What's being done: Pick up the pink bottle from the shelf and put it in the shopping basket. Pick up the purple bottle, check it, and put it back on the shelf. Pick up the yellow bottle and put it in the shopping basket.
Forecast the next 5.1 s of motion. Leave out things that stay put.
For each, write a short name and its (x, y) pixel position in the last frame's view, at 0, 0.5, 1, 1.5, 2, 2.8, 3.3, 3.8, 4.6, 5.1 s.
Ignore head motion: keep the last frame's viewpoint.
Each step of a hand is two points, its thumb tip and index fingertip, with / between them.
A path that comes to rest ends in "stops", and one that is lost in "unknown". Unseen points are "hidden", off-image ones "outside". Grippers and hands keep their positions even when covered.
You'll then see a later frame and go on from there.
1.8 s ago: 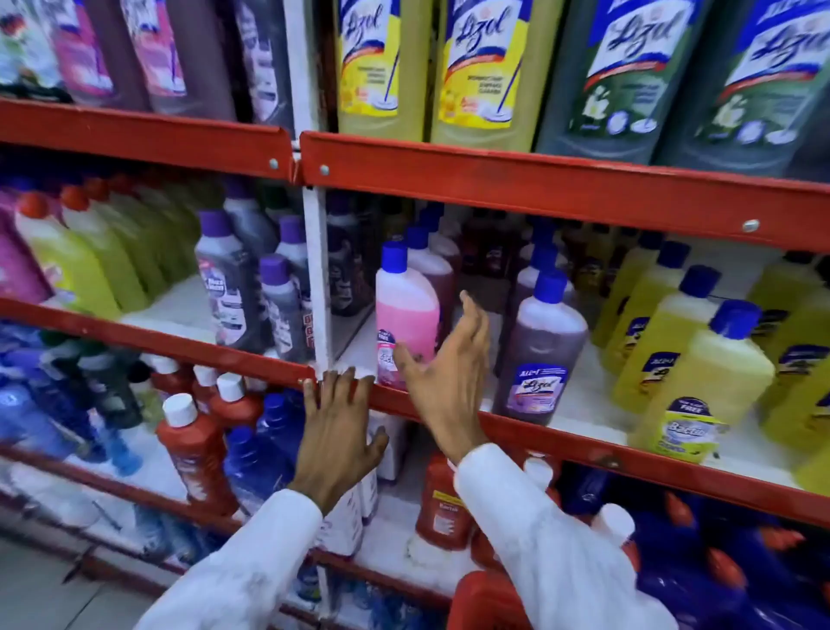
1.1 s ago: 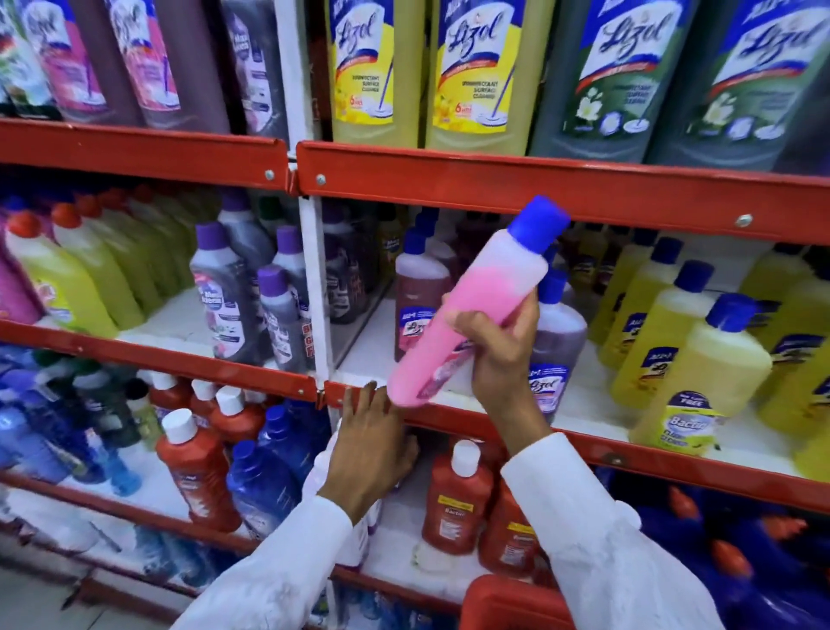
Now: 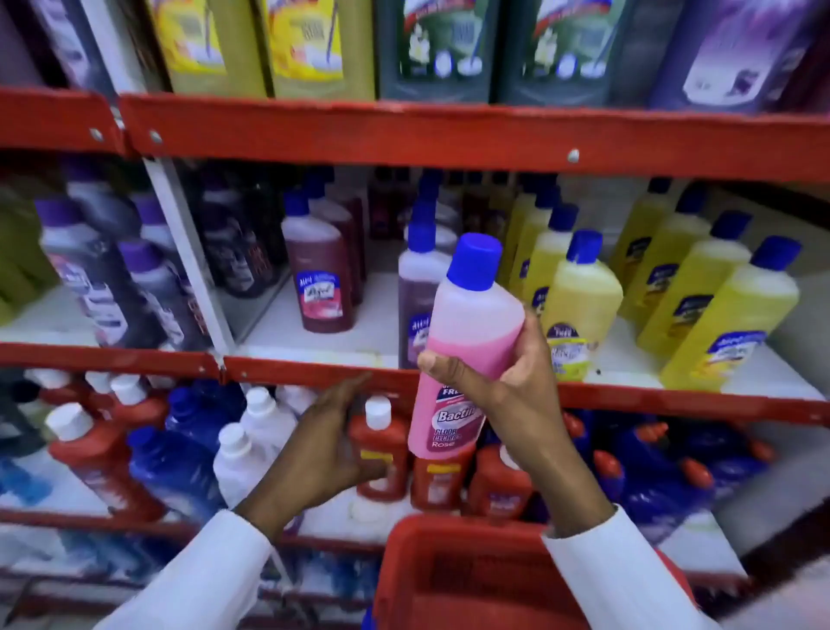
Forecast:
pink Bactin bottle with blue cap: (464, 351) (481, 545) (469, 593) stops
purple Lizol bottle with blue cap: (420, 292) (420, 292) (420, 292) (420, 292) (421, 293) (472, 306) (450, 283) (426, 292) (427, 300) (427, 300)
yellow Bactin bottle with blue cap: (576, 309) (576, 309) (576, 309) (576, 309) (576, 309) (576, 309) (576, 309) (576, 309) (571, 301) (718, 297)
left hand: (394, 469)/(380, 378) (486, 601)/(467, 541) (458, 618)/(459, 598) (442, 486)/(441, 456) (385, 392)/(374, 370) (384, 390)/(381, 374) (385, 389)/(382, 371) (383, 387)/(382, 370) (492, 401)/(494, 367) (505, 411)/(508, 376)
right hand: (427, 363)/(479, 292) (469, 579)/(482, 515) (467, 614)/(468, 577) (477, 467)/(471, 444) (387, 310)/(451, 287) (514, 333)/(452, 261) (408, 281)/(490, 261) (385, 293)/(463, 272) (520, 324)/(610, 306) (701, 332)/(667, 271)

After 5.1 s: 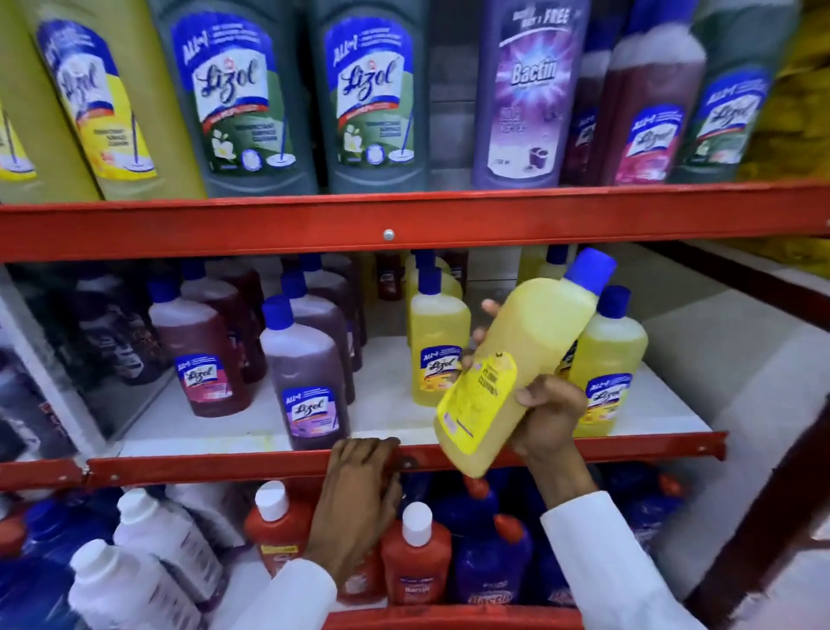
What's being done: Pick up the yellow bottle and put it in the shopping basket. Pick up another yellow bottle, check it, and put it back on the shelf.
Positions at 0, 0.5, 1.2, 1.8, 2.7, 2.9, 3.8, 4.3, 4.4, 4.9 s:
yellow Bactin bottle with blue cap: (519, 364) (549, 372) (517, 378) (492, 627) outside outside hidden hidden hidden hidden
yellow Lizol bottle with blue cap: (606, 364) (606, 364) (606, 364) (606, 364) (606, 364) (606, 364) (663, 360) (703, 373) (707, 353) (656, 346)
left hand: (393, 485)/(398, 445) (393, 489)/(399, 448) (415, 496)/(405, 438) outside outside (501, 532)/(517, 512) (520, 456)/(513, 445) stops
right hand: (511, 400)/(484, 338) (517, 409)/(500, 332) (441, 389)/(543, 340) outside/(495, 589) outside/(497, 611) (570, 491)/(575, 471) (660, 376)/(621, 330) (723, 362)/(644, 329) (708, 359)/(683, 309) (604, 338)/(698, 318)

